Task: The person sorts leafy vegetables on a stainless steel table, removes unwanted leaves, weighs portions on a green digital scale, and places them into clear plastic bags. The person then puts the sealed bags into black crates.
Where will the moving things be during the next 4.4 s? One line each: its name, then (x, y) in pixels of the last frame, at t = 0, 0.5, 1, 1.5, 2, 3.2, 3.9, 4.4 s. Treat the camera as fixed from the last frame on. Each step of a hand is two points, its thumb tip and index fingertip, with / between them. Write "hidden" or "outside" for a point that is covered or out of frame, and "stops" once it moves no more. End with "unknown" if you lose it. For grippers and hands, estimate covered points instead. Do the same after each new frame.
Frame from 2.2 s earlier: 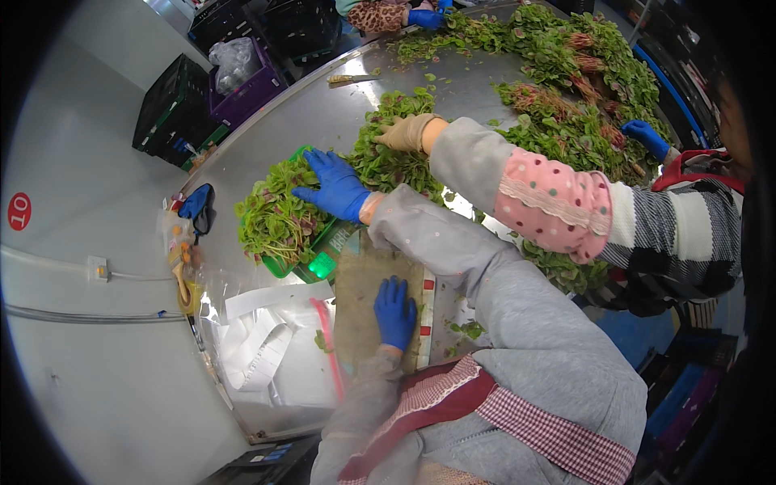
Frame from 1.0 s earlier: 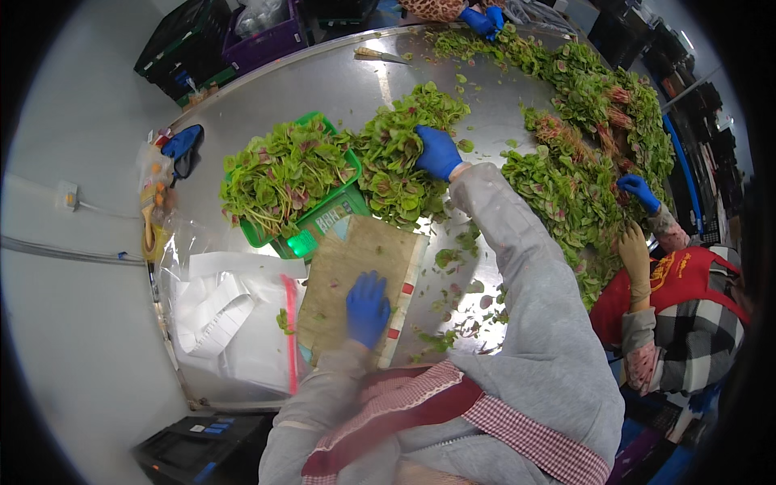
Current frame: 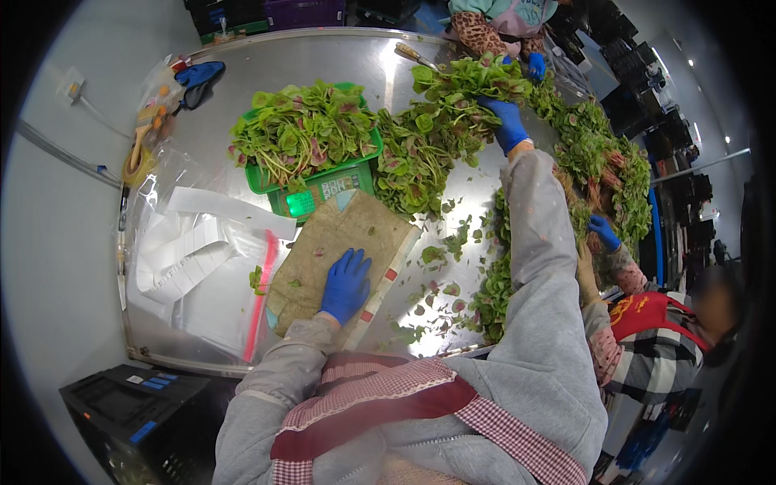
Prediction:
bunch of leafy greens: (303, 131) (303, 131) (303, 131) (303, 131) (303, 131) (299, 123) (287, 107) (387, 196)
handful of leafy greens: (470, 85) (374, 65) (306, 96) (311, 86) (311, 82) hidden hidden hidden
left hand: (366, 281)/(369, 261) (366, 281)/(368, 260) (370, 281)/(372, 260) (369, 279)/(372, 258) (368, 279)/(371, 258) (263, 135)/(255, 138) (290, 118)/(291, 110) (374, 226)/(385, 182)
right hand: (481, 97)/(478, 91) (396, 68)/(389, 65) (312, 112)/(333, 94) (307, 111)/(330, 91) (305, 107)/(333, 71) (311, 103)/(354, 87) (301, 99)/(292, 101) (391, 217)/(385, 199)

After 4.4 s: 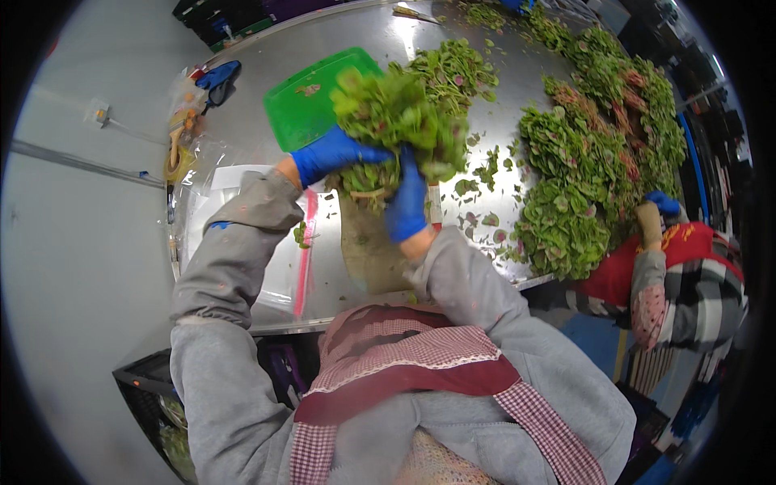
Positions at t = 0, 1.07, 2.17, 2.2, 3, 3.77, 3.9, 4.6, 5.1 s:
bunch of leafy greens: (394, 127) (394, 207) hidden hidden hidden hidden hidden hidden hidden
tan and teal wrapping sheet: (378, 242) (379, 255) (409, 249) (409, 249) (379, 250) (427, 238) (436, 221) (334, 270) (323, 270)
left hand: (388, 155)/(392, 118) (379, 211)/(400, 193) (402, 268)/(408, 231) (403, 268)/(408, 231) (416, 261)/(413, 242) (361, 229)/(358, 214) (349, 225)/(341, 210) (290, 246)/(289, 247) (296, 254)/(288, 253)
right hand: (404, 146)/(399, 135) (389, 287)/(389, 277) (397, 208)/(395, 196) (397, 201)/(394, 185) (408, 274)/(404, 221) (437, 230)/(442, 198) (453, 208)/(457, 178) (364, 258)/(360, 210) (340, 263)/(337, 223)

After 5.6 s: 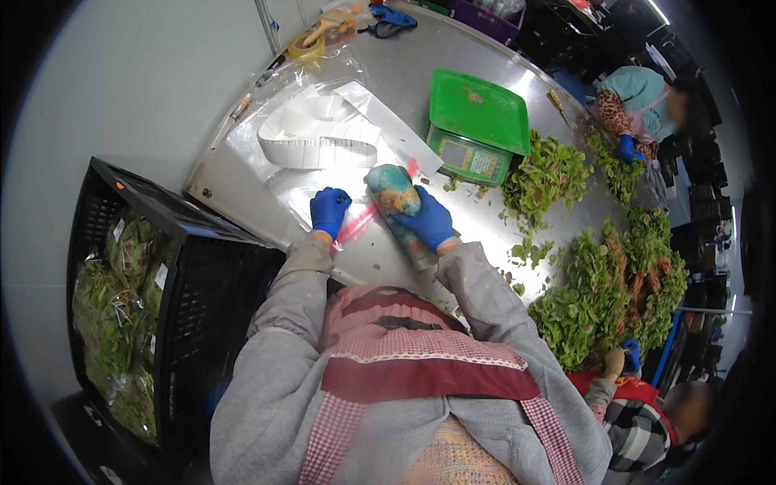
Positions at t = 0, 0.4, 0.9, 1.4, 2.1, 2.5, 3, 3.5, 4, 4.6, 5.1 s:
bunch of leafy greens: hidden hidden hidden hidden hidden hidden hidden hidden (516, 275) (505, 244) (509, 239)
tan and teal wrapping sheet: (400, 210) (399, 210) (400, 209) (375, 220) (390, 220) (366, 161) (435, 216) (461, 261) (499, 261) (507, 247) (503, 237)
clear plastic bag with pink strip: (333, 194) (333, 190) (333, 189) (332, 186) (353, 187) (354, 146) (431, 194) (462, 248) (495, 260) (517, 262) (514, 257)
left hand: (350, 202)/(345, 200) (353, 203)/(345, 201) (352, 201)/(345, 199) (338, 173)/(339, 175) (373, 213)/(368, 207) (348, 139)/(357, 131) (425, 234)/(435, 229) (451, 281)/(459, 289) (479, 291)/(482, 290) (483, 258)/(488, 266) (483, 260)/(483, 269)
right hand: (395, 217)/(414, 187) (393, 216)/(414, 187) (395, 216)/(414, 188) (385, 242)/(395, 203) (384, 225)/(399, 209) (359, 158)/(374, 140) (438, 216)/(447, 203) (470, 254)/(485, 244) (533, 236)/(521, 226) (491, 273)/(495, 268) (478, 267)/(478, 262)

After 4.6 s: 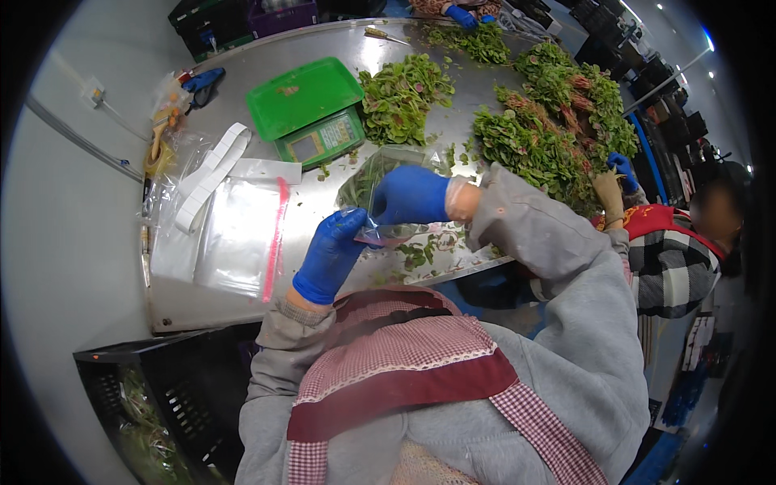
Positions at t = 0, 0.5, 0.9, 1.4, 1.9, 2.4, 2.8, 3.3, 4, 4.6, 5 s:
bunch of leafy greens: (361, 189) (365, 182) (341, 187) (305, 195) (198, 222) (296, 184) (336, 162) (358, 195) (374, 216) (375, 224) (375, 224)
tan and teal wrapping sheet: (376, 188) (374, 182) (364, 155) (392, 47) (350, 220) (329, 246) stops
clear plastic bag with pink strip: (386, 194) (382, 195) (358, 207) (290, 199) (185, 208) (268, 168) (305, 168) (366, 229) (378, 249) (390, 258) (392, 275)
left hand: (351, 216)/(362, 219) (355, 218)/(364, 224) (321, 185)/(331, 189) (211, 191)/(222, 207) (139, 199)/(125, 197) (209, 177)/(189, 154) (232, 229)/(239, 237) (318, 323)/(325, 313) (376, 323)/(374, 321) (376, 344)/(382, 345) (373, 347)/(387, 347)
right hand: (379, 220)/(384, 212) (370, 223)/(372, 219) (365, 159)/(376, 152) (496, 56)/(505, 35) (412, 228)/(406, 227) (353, 193)/(355, 153) (346, 116)/(347, 108) (440, 209)/(432, 195) (351, 253)/(348, 217) (384, 312)/(380, 303) (380, 361)/(378, 352)

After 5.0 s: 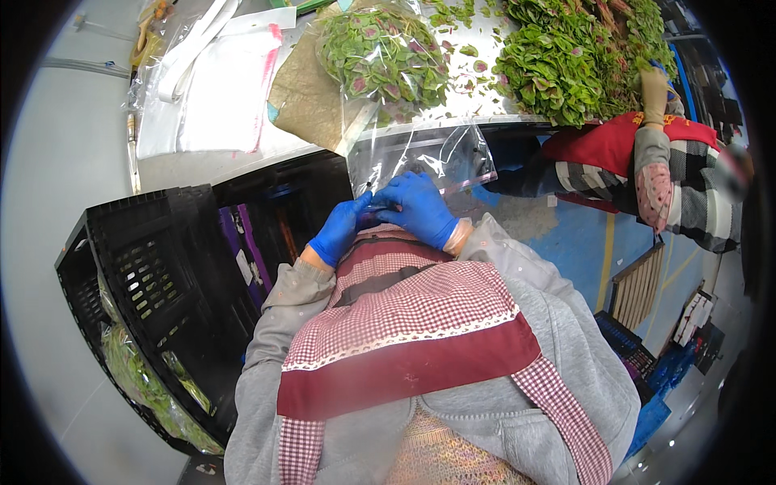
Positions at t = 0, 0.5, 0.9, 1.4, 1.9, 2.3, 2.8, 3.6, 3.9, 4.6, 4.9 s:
bunch of leafy greens: (382, 58) (382, 58) (382, 58) (379, 47) (370, 53) (342, 17) (360, 70) (357, 91) (360, 88) (334, 77) (335, 70)
clear plastic bag with pink strip: (400, 112) (400, 107) (393, 106) (394, 79) (356, 20) (343, 9) (359, 63) (355, 83) (359, 82) (333, 71) (332, 66)
left hand: (372, 197)/(390, 200) (363, 190)/(384, 194) (308, 173)/(295, 155) (312, 105)/(312, 94) (238, 30)/(248, 33) (231, 43)/(240, 45) (345, 75)/(337, 59) (292, 113)/(286, 86) (306, 103)/(326, 77) (292, 96)/(309, 90) (314, 86)/(313, 81)
right hand: (380, 215)/(378, 203) (443, 233)/(443, 227) (504, 182)/(505, 175) (473, 56)/(474, 52) outside outside (424, 64)/(424, 70) (414, 57)/(397, 34) (405, 57)/(375, 39) (378, 22)/(370, 39) (368, 37)/(361, 37)

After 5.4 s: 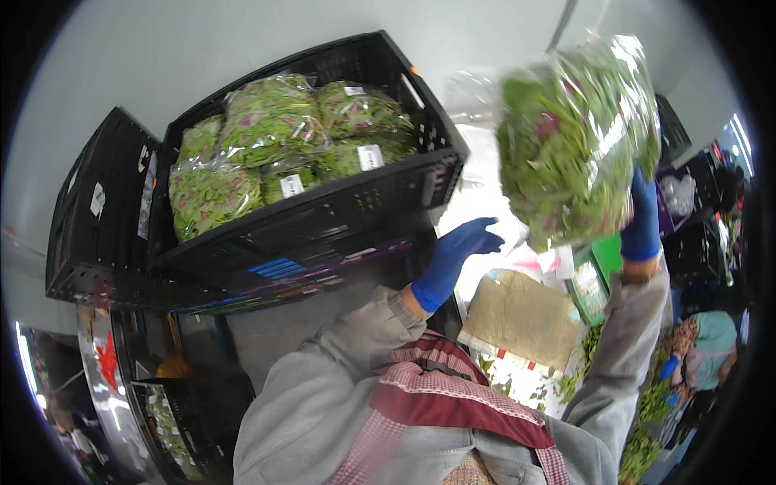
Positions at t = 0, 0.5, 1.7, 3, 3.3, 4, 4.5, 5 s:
bunch of leafy greens: (572, 145) (289, 165) hidden hidden hidden hidden hidden hidden
pile of leafy greens: (617, 346) (617, 346) (617, 346) (610, 335) (616, 336) (642, 343) (628, 254) (622, 261)
tan and teal wrapping sheet: (521, 320) (521, 320) (519, 323) (519, 349) stops
clear plastic bag with pink strip: (575, 139) (288, 163) hidden hidden hidden hidden hidden hidden
left hand: (480, 230)/(494, 221) (401, 262)/(417, 258) (476, 321)/(498, 314) (592, 330)/(587, 338) (605, 334)/(601, 332) (633, 333)/(632, 340) (629, 236)/(623, 243) (617, 224)/(610, 222)
right hand: (632, 170)/(618, 149) (304, 129)/(304, 130) (518, 317)/(536, 311) (631, 337)/(626, 353) (616, 328)/(623, 312) (632, 346)/(644, 342) (629, 258)/(644, 269) (637, 282)/(644, 290)

